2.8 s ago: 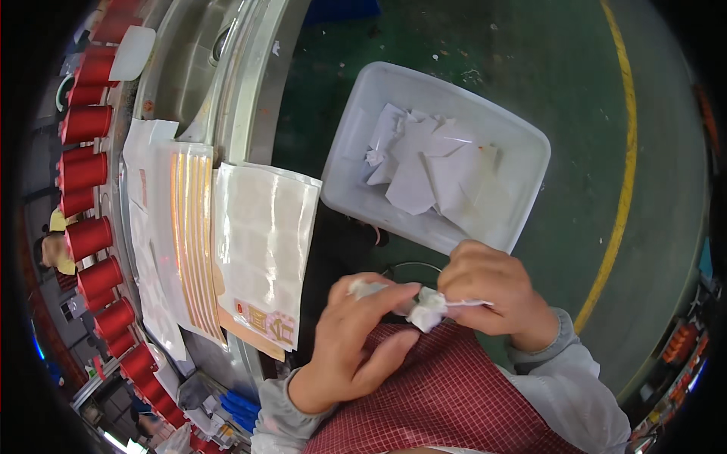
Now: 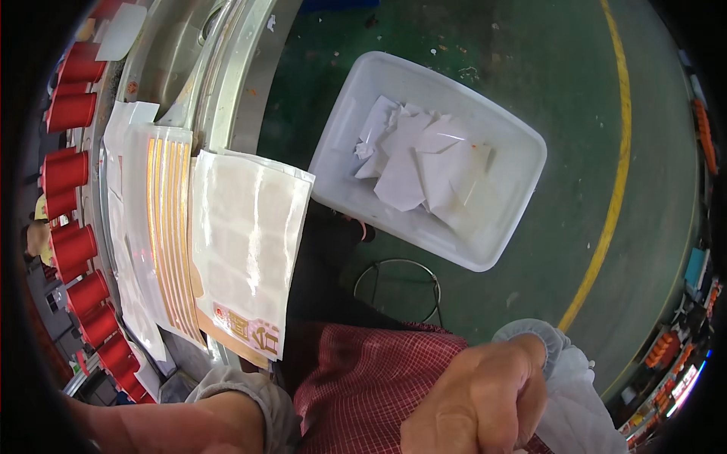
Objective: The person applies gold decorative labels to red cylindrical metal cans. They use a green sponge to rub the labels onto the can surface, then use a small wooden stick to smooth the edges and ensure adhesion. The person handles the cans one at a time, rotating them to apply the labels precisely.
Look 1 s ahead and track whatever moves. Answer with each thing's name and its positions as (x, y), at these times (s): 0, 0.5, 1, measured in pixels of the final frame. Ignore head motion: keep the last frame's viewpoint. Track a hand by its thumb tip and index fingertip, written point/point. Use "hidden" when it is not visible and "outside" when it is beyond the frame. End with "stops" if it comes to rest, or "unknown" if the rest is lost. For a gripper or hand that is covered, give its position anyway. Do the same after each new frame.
right hand: (520, 453)/(500, 453) (450, 234)/(445, 214) unknown

